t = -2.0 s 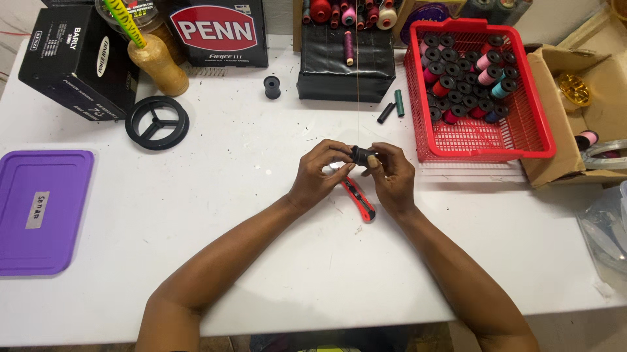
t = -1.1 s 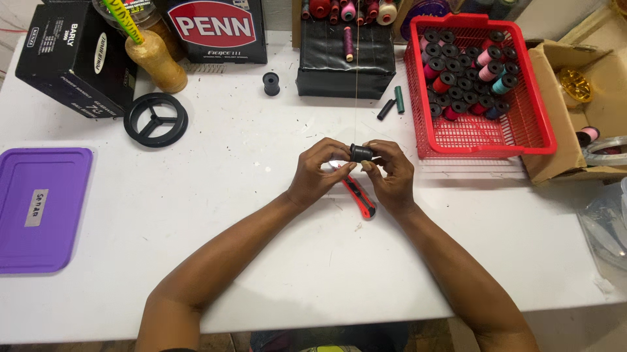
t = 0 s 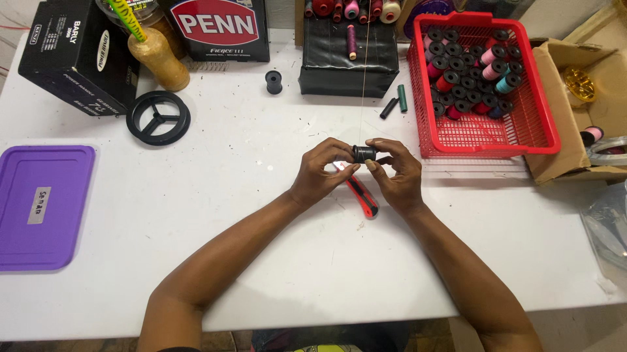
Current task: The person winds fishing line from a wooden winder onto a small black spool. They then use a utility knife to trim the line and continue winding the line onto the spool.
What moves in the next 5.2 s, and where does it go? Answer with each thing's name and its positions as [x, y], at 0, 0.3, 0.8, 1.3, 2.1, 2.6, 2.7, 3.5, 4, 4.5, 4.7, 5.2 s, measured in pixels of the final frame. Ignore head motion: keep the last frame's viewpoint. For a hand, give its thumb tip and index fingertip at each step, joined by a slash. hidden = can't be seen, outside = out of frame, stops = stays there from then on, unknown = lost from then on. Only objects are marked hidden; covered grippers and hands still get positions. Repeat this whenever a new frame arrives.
red utility knife: [360, 191] [360, 191] [360, 191] [357, 186] hidden hidden hidden [384, 143] stops
right hand: [367, 160]/[375, 145] [373, 160]/[375, 142] [365, 163]/[374, 144] [348, 191]/[357, 175] [354, 137]/[351, 138] [359, 126]/[358, 128] [359, 122]/[358, 126] [378, 155]/[367, 159] [375, 166]/[369, 154] [374, 170]/[371, 150] [370, 172]/[369, 151] [373, 170]/[375, 153]

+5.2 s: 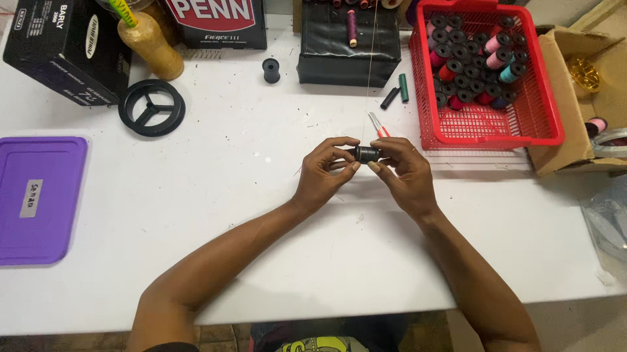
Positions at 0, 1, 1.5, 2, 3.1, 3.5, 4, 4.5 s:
small black spool: [367, 154] [363, 154] [364, 153] [363, 154] [357, 154] stops
thin orange fishing line: [367, 98] [364, 98] [362, 98] [361, 100] [353, 98] stops
left hand: [359, 164]/[353, 162] [357, 163]/[351, 161] [357, 164]/[350, 162] [357, 165]/[350, 163] [354, 163]/[344, 152] [354, 163]/[340, 150] [352, 161]/[343, 143] [352, 161]/[345, 142]

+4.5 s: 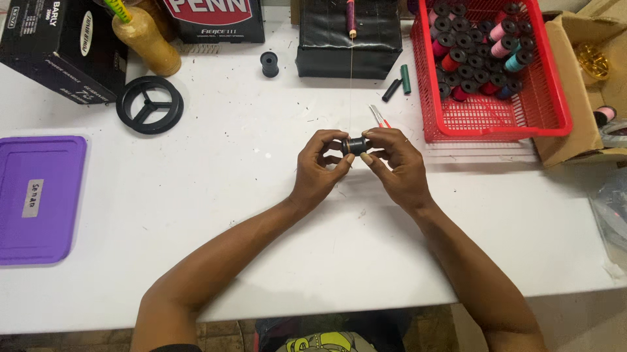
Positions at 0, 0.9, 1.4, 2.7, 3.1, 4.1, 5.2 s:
thin orange fishing line: [351, 92] [357, 93] [355, 93] [361, 94] stops

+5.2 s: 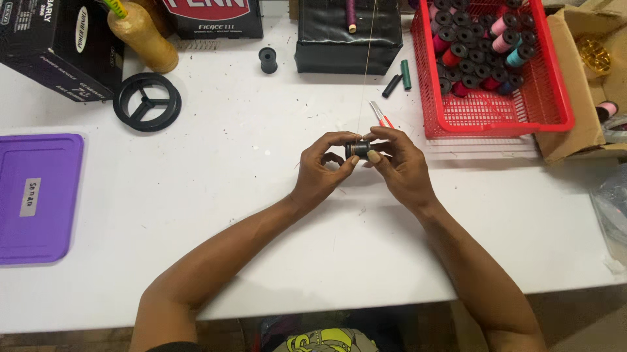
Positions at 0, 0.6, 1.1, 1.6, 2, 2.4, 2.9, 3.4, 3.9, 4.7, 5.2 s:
small black spool: [358, 150] [360, 149] [360, 150] [359, 152] [360, 151] [360, 151] [358, 153] [347, 155] [351, 161] [351, 160] [357, 148]
thin orange fishing line: [363, 92] [364, 92] [364, 93] [364, 93] [362, 92] [363, 92] [361, 93] [353, 84] [368, 75] [378, 76] [372, 74]
left hand: [358, 157]/[354, 139] [357, 156]/[355, 138] [358, 159]/[356, 138] [355, 158]/[357, 138] [354, 156]/[356, 139] [356, 158]/[357, 141] [357, 158]/[357, 139] [343, 162]/[340, 143] [345, 168]/[345, 145] [346, 167]/[346, 145] [352, 156]/[349, 131]
right hand: [370, 153]/[371, 130] [369, 158]/[372, 132] [370, 157]/[371, 133] [374, 153]/[374, 132] [367, 158]/[371, 132] [369, 158]/[371, 134] [369, 155]/[371, 132] [350, 134]/[336, 127] [356, 136]/[357, 125] [357, 130]/[366, 127] [353, 133]/[353, 135]

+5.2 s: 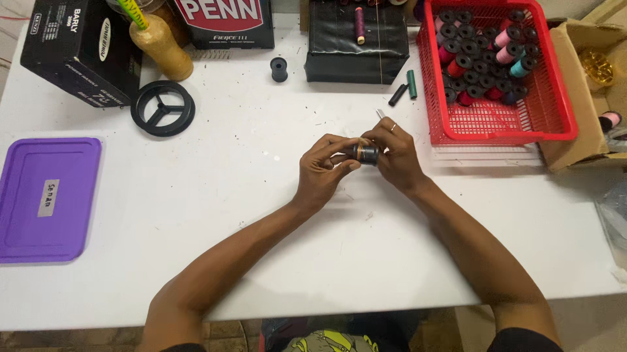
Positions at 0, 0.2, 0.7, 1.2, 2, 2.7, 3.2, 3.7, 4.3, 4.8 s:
small black spool: [365, 154] [364, 140] [363, 140] [366, 149] [358, 140] [361, 143] [362, 146] [368, 153] stops
thin orange fishing line: [381, 83] [378, 83] [398, 88] [374, 75] [394, 87] [381, 81] [387, 84] [378, 78] [395, 85] [382, 76]
left hand: [361, 162]/[358, 138] [358, 147]/[354, 124] [360, 148]/[356, 127] [361, 157]/[359, 135] [354, 148]/[350, 127] [355, 152]/[352, 130] [360, 155]/[356, 133] [364, 163]/[362, 139] stops
right hand: [362, 140]/[362, 142] [357, 154]/[358, 157] [378, 169]/[374, 171] [370, 103]/[372, 106] [367, 168]/[366, 170] [360, 128]/[359, 128] [368, 171]/[368, 171] [366, 113]/[365, 119] [375, 164]/[375, 164] [366, 118]/[365, 121]

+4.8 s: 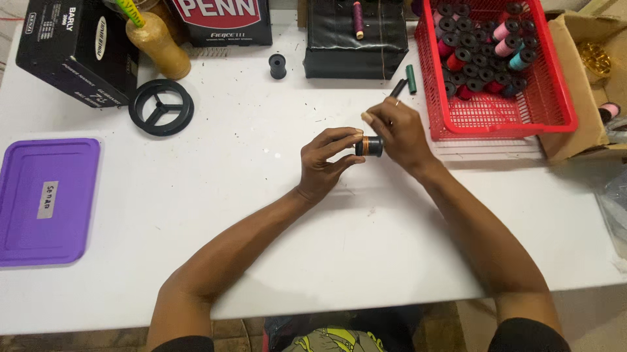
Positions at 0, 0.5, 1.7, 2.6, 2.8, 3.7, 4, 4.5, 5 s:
thin orange fishing line: [383, 70] [397, 76] [400, 79] [376, 85] [395, 83] [380, 83] [392, 85] [378, 72] [377, 83]
right hand: [366, 113]/[366, 116] [372, 168]/[372, 168] [384, 157]/[384, 159] [359, 168]/[362, 169] [378, 177]/[375, 177] [363, 148]/[364, 150] [372, 174]/[372, 174] [373, 97]/[378, 102] [365, 178]/[366, 176]

